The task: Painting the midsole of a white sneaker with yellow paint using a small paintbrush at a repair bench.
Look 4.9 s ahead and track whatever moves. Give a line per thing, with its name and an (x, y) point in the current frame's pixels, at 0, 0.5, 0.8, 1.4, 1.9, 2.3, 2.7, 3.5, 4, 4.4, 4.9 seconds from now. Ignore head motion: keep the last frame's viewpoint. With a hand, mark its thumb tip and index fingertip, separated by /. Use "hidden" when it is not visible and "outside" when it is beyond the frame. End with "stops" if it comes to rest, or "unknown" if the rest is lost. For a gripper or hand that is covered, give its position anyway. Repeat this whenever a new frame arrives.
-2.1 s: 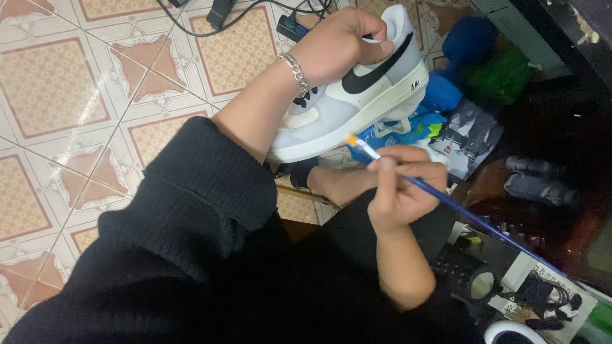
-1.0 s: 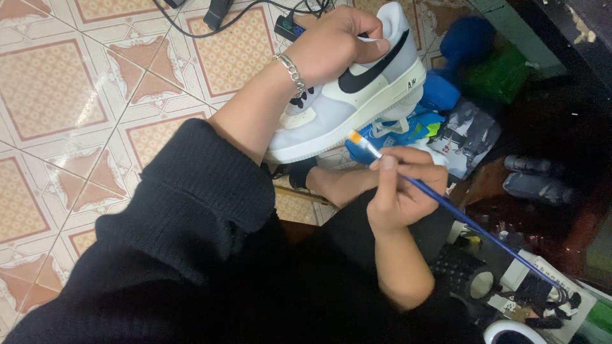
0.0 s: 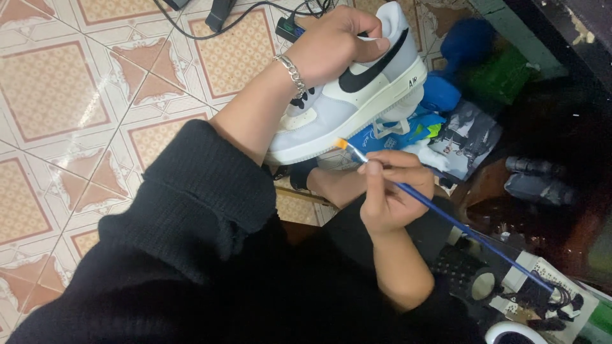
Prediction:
blue-handled paintbrush: (444, 215) (447, 217) (454, 209) (442, 217) (449, 208) (450, 206) (449, 204) (458, 202) (449, 204) (455, 208) (460, 200)
left hand: (389, 41)/(359, 56) (387, 43)/(363, 60) (388, 45)/(360, 58) (390, 47)/(359, 59) (391, 53)/(359, 61) (391, 55)/(356, 60) (391, 57)/(357, 63) (394, 64)/(363, 69) (394, 66)/(360, 67) stops
right hand: (373, 164)/(384, 173) (382, 162)/(390, 173) (388, 156)/(397, 168) (368, 171)/(381, 178) (379, 154)/(387, 165) (382, 152)/(388, 162) (381, 152)/(390, 162) (394, 148)/(401, 159) (380, 159)/(388, 169) (383, 156)/(389, 165) (392, 145)/(399, 156)

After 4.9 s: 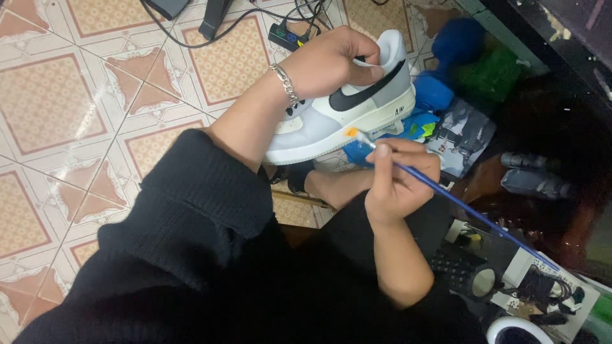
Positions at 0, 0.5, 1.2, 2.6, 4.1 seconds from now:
blue-handled paintbrush: (451, 198) (450, 206) (453, 210) outside outside
left hand: (382, 73)/(350, 74) (382, 68)/(350, 71) (382, 62)/(354, 71) (348, 43)/(346, 78) (362, 45)/(352, 80)
right hand: (384, 147)/(390, 157) (384, 153)/(392, 165) (385, 154)/(390, 164) outside outside

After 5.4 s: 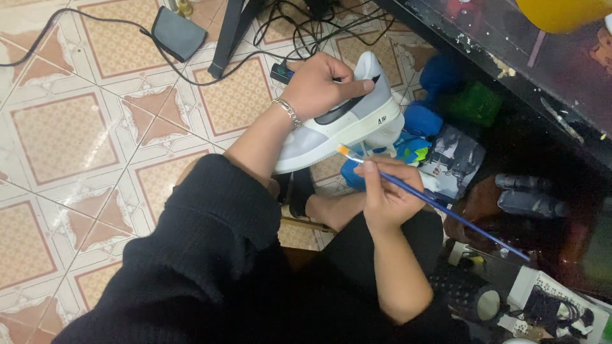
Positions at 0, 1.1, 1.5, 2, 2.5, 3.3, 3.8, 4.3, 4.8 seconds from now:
blue-handled paintbrush: (433, 204) (421, 220) (409, 223) (404, 229) (408, 226) (414, 223) (420, 224) (408, 226) (417, 220)
right hand: (371, 163)/(376, 168) (362, 170)/(373, 179) (357, 168)/(365, 177) (342, 181)/(356, 191) (348, 174)/(358, 184) (354, 168)/(360, 178) (364, 166)/(370, 176) (346, 176)/(356, 187) (365, 162)/(370, 173)

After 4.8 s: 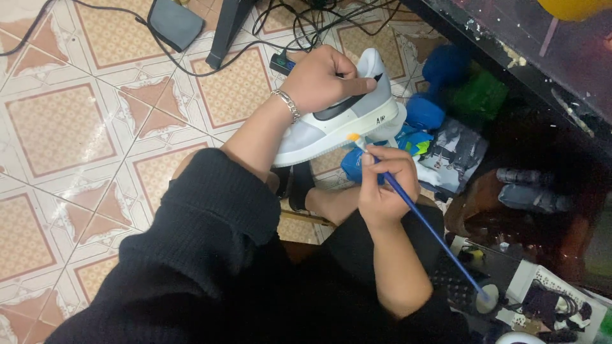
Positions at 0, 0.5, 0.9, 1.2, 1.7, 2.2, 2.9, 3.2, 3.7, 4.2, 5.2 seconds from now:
blue-handled paintbrush: (419, 216) (410, 227) (406, 228) (411, 228) (410, 225) (420, 222) (414, 223) (413, 222) (413, 227) (411, 225) (404, 228)
right hand: (367, 156)/(372, 168) (352, 167)/(359, 179) (347, 168)/(355, 179) (356, 165)/(362, 175) (357, 161)/(361, 173) (372, 156)/(374, 167) (368, 156)/(369, 169) (358, 157)/(361, 169) (360, 163)/(364, 176) (362, 157)/(363, 170) (358, 160)/(360, 172)

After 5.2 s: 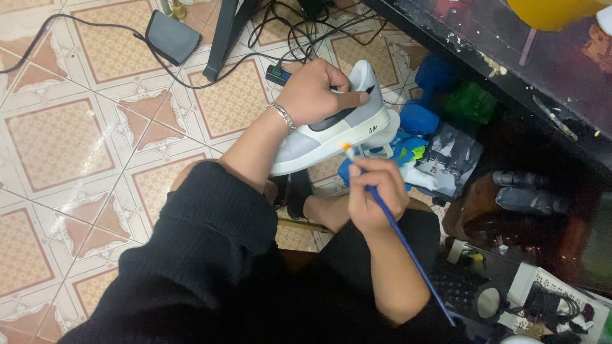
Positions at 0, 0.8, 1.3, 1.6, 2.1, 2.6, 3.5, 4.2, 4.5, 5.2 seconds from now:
white and grey sneaker with black swoosh: (331, 134) (329, 140) (337, 151) (336, 151) (331, 142) (332, 133) stops
blue-handled paintbrush: (399, 233) outside outside outside outside (453, 217) (423, 208) (421, 205) (426, 205) (435, 206)
left hand: (370, 96)/(324, 102) (330, 79)/(322, 103) (341, 90)/(334, 115) (340, 88)/(335, 114) (345, 81)/(336, 106) (364, 89)/(337, 106) (370, 94)/(327, 101) stops
right hand: (352, 168)/(355, 179) outside outside outside outside (385, 165)/(399, 184) (351, 169)/(361, 171) (352, 165)/(360, 169) (359, 163)/(366, 166) (371, 156)/(378, 161)

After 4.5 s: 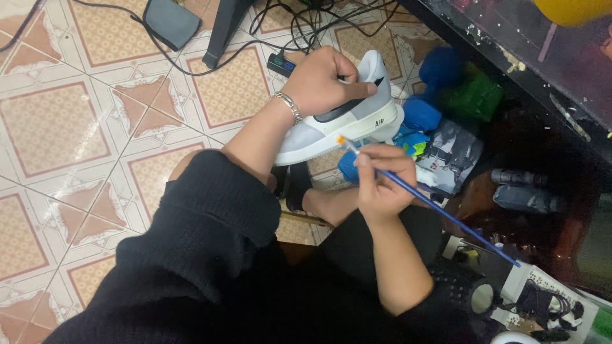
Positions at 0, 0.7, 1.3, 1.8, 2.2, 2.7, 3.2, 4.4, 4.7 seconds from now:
blue-handled paintbrush: (428, 202) (438, 203) (441, 201) (439, 203) (426, 211) (419, 216) (436, 211) (427, 211) (430, 210)
right hand: (362, 157)/(369, 160) (374, 150)/(382, 156) (382, 145)/(390, 152) (372, 151)/(381, 157) (359, 157)/(367, 163) (355, 156)/(360, 165) (380, 146)/(384, 152) (368, 150)/(373, 158) (370, 148)/(377, 157)

